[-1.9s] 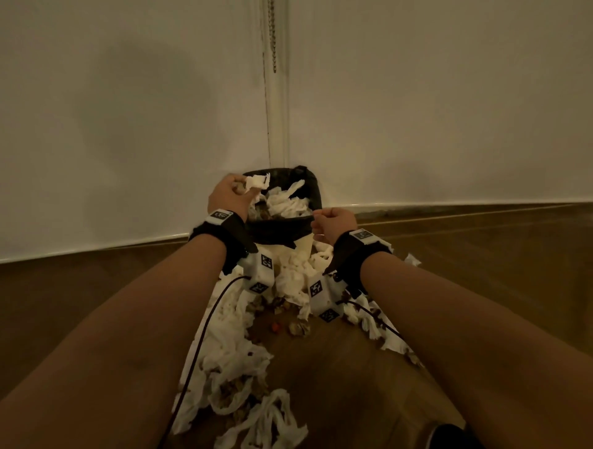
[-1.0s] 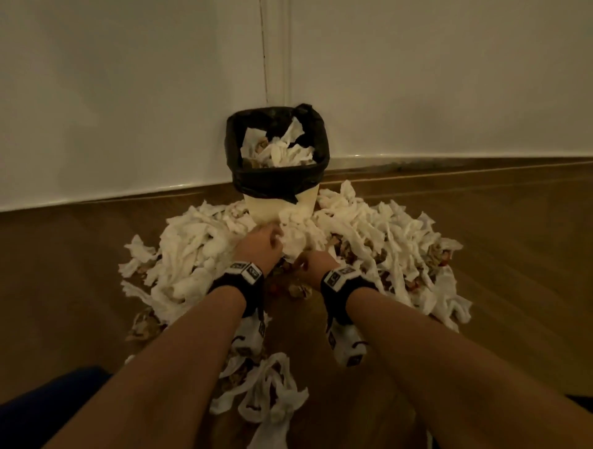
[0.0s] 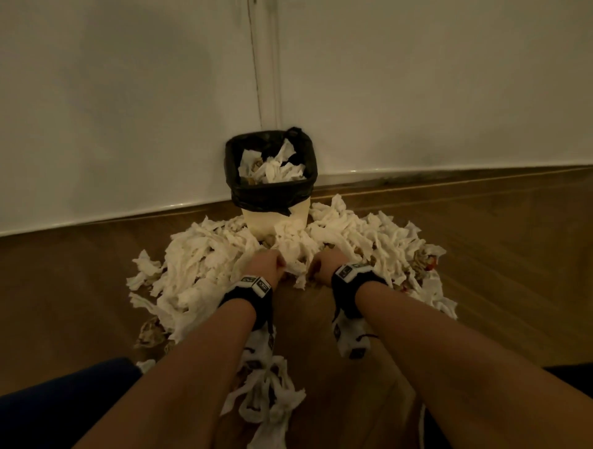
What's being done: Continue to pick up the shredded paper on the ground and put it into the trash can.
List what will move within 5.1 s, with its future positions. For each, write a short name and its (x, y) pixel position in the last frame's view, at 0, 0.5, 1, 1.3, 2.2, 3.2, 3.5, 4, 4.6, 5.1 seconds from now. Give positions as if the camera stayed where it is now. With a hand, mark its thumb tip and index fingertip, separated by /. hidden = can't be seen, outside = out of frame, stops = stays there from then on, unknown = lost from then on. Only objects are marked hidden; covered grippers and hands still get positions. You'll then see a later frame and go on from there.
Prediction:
small red paper scrap: (265, 211) (262, 158) (253, 152) (253, 157) (253, 170) stops
crumpled brown paper ball: (305, 219) (312, 165) hidden hidden hidden hidden hidden hidden hidden hidden
left hand: (282, 264)/(284, 261) (261, 154)/(270, 149) (259, 155)/(249, 134) (262, 171)/(262, 157) (277, 285)/(285, 273) (282, 313)/(278, 297) (274, 302)/(276, 299) (277, 300)/(280, 299) (270, 292)/(277, 293) (281, 291)/(288, 293)
right hand: (312, 275)/(311, 277) (319, 162)/(312, 165) (303, 135)/(303, 127) (318, 177)/(314, 169) (307, 283)/(302, 273) (301, 287)/(285, 268) (294, 290)/(288, 282) (301, 292)/(294, 285) (321, 277)/(316, 277) (346, 280)/(339, 285)

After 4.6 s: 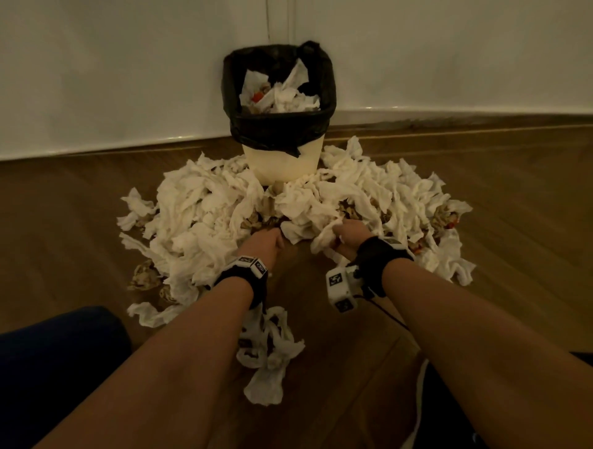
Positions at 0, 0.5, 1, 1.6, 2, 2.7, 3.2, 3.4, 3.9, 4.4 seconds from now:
small dark paper scraps: hidden hidden (284, 235) (291, 151) (250, 49) hidden hidden hidden hidden hidden
left hand: (273, 242)/(280, 244) (284, 242)/(292, 245) (282, 244)/(289, 247) (289, 163)/(296, 151) (254, 33)/(260, 32) (255, 74)/(255, 62) (256, 145)/(272, 149) (239, 220)/(254, 222) (240, 341)/(245, 322) (250, 348)/(263, 318)
right hand: (330, 229)/(324, 230) (357, 235)/(350, 239) (353, 222)/(338, 228) (412, 135)/(402, 146) outside/(373, 4) (327, 41)/(318, 67) (369, 143)/(344, 155) (349, 214)/(332, 221) (291, 350)/(294, 349) (278, 335)/(274, 354)

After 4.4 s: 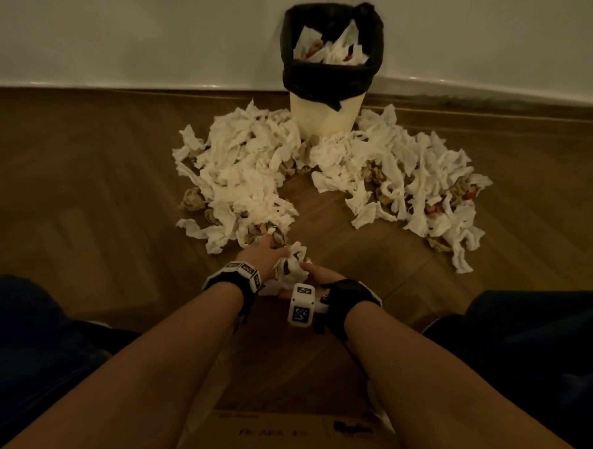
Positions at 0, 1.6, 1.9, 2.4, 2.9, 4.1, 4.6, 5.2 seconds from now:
tangled white paper strips: (291, 265) (260, 251) (260, 235) (282, 134) outside (310, 31) stops
white paper strip: hidden (331, 253) (358, 228) (388, 147) (384, 4) (376, 39) stops
small bunch of white paper: hidden (287, 243) (287, 243) (287, 243) (287, 243) (287, 243) (287, 243) (274, 245)
left hand: (273, 268)/(285, 248) (256, 246)/(251, 240) (251, 226)/(264, 234) (264, 155)/(275, 136) outside (256, 170)/(267, 168) (275, 252)/(265, 239) (249, 260)/(255, 244)
right hand: (297, 261)/(291, 279) (329, 253)/(324, 258) (340, 242)/(346, 250) (364, 158)/(363, 165) (375, 10)/(378, 7) (358, 171)/(348, 165) (299, 231)/(294, 221) (295, 240)/(289, 224)

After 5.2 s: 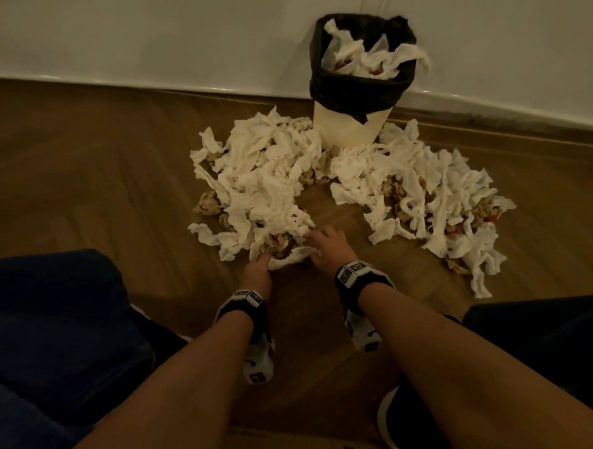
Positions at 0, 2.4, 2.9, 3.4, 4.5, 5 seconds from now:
small bunch of white paper: (290, 257) hidden (333, 36) (358, 51) (356, 54) (351, 61)
right hand: (311, 253)/(305, 235) (360, 194)/(359, 177) (424, 46)/(428, 40) (421, 78)/(424, 84) (392, 79)/(376, 72) (362, 143)/(349, 143)

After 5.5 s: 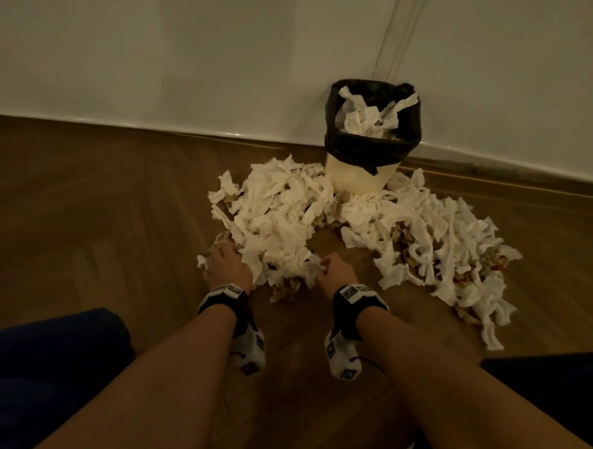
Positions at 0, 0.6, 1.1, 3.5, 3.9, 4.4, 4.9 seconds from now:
twisted white paper shreds: (206, 263) (218, 271) (235, 284) (293, 206) (351, 97) (360, 105) (366, 119)
crumpled brown paper wad: (285, 291) (288, 283) (296, 288) (384, 237) (444, 113) (408, 116) hidden
left hand: (239, 262)/(232, 248) (244, 286)/(233, 281) (230, 290)/(234, 290) (292, 203)/(304, 192) (356, 82)/(363, 94) (367, 113)/(350, 95) (354, 99)/(348, 90)
right hand: (319, 269)/(322, 265) (270, 284)/(297, 278) (292, 292)/(298, 289) (378, 235)/(376, 224) (437, 91)/(424, 96) (413, 112)/(419, 85) (417, 148)/(430, 119)

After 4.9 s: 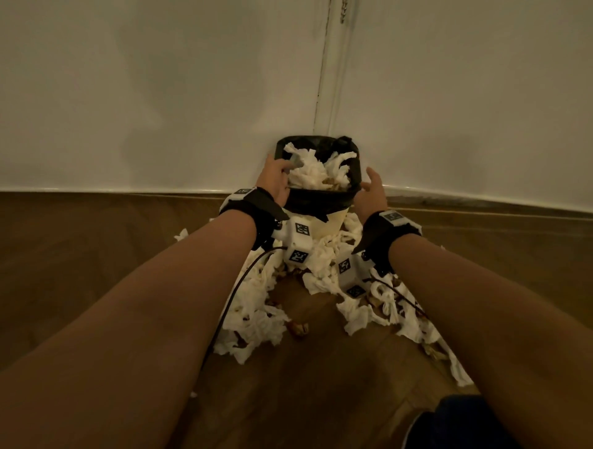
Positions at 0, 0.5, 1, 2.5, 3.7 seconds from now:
red and brown paper ball: (297, 329) (297, 329) (291, 332) (351, 146) hidden
handful of white shredded paper: hidden (240, 342) (240, 342) hidden (234, 328)
left hand: (289, 162)/(286, 152) (224, 293)/(232, 286) (203, 379)/(198, 373) (311, 141)/(306, 126) (255, 340)/(245, 339)
right hand: (357, 198)/(366, 170) (328, 282)/(333, 272) (292, 340)/(289, 329) (358, 151)/(362, 139) (293, 308)/(290, 307)

